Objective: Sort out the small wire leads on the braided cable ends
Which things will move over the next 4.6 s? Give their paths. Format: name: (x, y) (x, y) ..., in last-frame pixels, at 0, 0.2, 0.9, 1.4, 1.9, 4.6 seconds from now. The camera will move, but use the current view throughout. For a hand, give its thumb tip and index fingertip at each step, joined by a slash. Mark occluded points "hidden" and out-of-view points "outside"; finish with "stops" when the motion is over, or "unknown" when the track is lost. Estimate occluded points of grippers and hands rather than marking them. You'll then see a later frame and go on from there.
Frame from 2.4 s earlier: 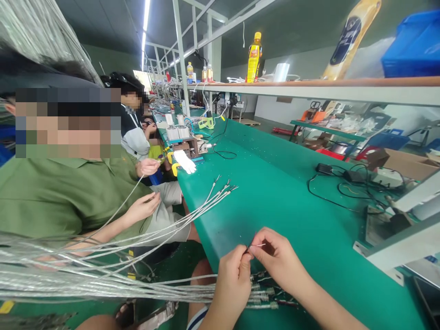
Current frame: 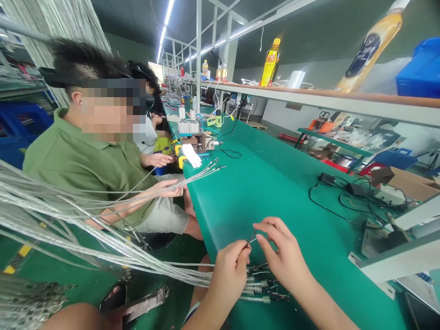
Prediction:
left hand: (248, 246)/(250, 260) (248, 246)/(250, 258) (247, 245)/(246, 260) (247, 246)/(249, 259) (247, 247)/(250, 257) (237, 201)/(236, 197)
right hand: (261, 236)/(254, 228) (262, 238)/(253, 227) (255, 249)/(254, 251) (258, 238)/(264, 238) (260, 235)/(267, 234) (226, 267)/(226, 250)

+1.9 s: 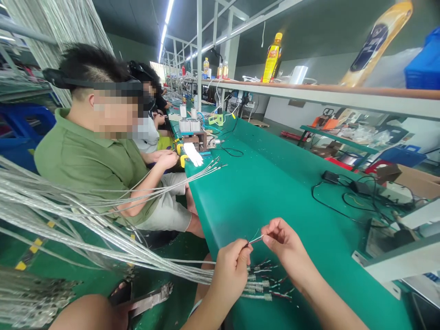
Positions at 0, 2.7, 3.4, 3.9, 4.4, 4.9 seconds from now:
braided silver cable with small wire leads: hidden hidden (244, 264) (241, 252) (249, 251) (251, 240)
left hand: (248, 245)/(251, 255) (239, 199)/(238, 195) (230, 262)/(234, 270) (220, 263)/(227, 261) (236, 265)/(237, 270) (251, 247)/(253, 258)
right hand: (262, 233)/(269, 232) (227, 265)/(228, 248) (222, 296)/(221, 290) (217, 296)/(222, 268) (256, 252)/(252, 251) (257, 238)/(254, 245)

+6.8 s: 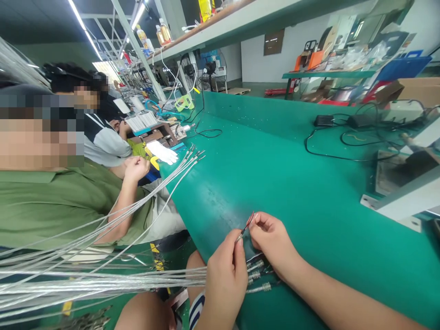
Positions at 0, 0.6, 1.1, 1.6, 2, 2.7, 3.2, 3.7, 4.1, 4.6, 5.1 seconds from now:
braided silver cable with small wire leads: (241, 234) (239, 234) (241, 235) (242, 228) (241, 226) (240, 225) (243, 230) (241, 230) stops
left hand: (241, 243)/(246, 236) (239, 244)/(241, 233) (240, 245)/(244, 235) (241, 233)/(245, 245) (240, 230)/(244, 237) (240, 230)/(244, 234) (242, 236)/(247, 237) (238, 233)/(244, 232) (237, 233)/(240, 237) stops
right hand: (248, 225)/(253, 228) (243, 224)/(248, 230) (248, 232)/(251, 232) (243, 225)/(246, 232) (244, 227)/(245, 235) (242, 225)/(242, 230) (244, 231)/(247, 233) (244, 230)/(244, 237) (245, 231)/(245, 237) (242, 230)/(241, 236) (245, 234)/(246, 239)

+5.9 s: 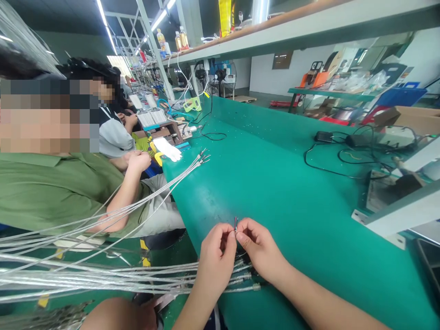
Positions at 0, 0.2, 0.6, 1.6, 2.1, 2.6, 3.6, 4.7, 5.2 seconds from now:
left hand: (234, 234)/(236, 238) (234, 233)/(237, 238) (234, 229)/(236, 234) (231, 230)/(235, 227) (229, 234)/(235, 228) (228, 233)/(234, 228) (227, 232)/(229, 235) (227, 232)/(230, 231) (232, 236)/(234, 233)
right hand: (237, 231)/(240, 239) (239, 231)/(241, 239) (244, 226)/(243, 232) (239, 233)/(241, 229) (240, 234)/(235, 231) (239, 236)/(233, 236) (250, 228)/(254, 225) (240, 226)/(238, 225) (241, 232)/(236, 233)

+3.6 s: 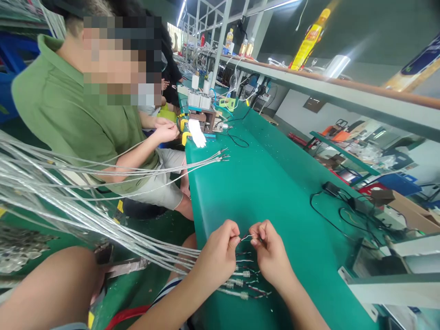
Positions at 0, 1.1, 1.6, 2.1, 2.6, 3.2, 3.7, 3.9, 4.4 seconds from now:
right hand: (256, 242)/(263, 241) (249, 236)/(248, 234) (249, 242)/(245, 240) unknown

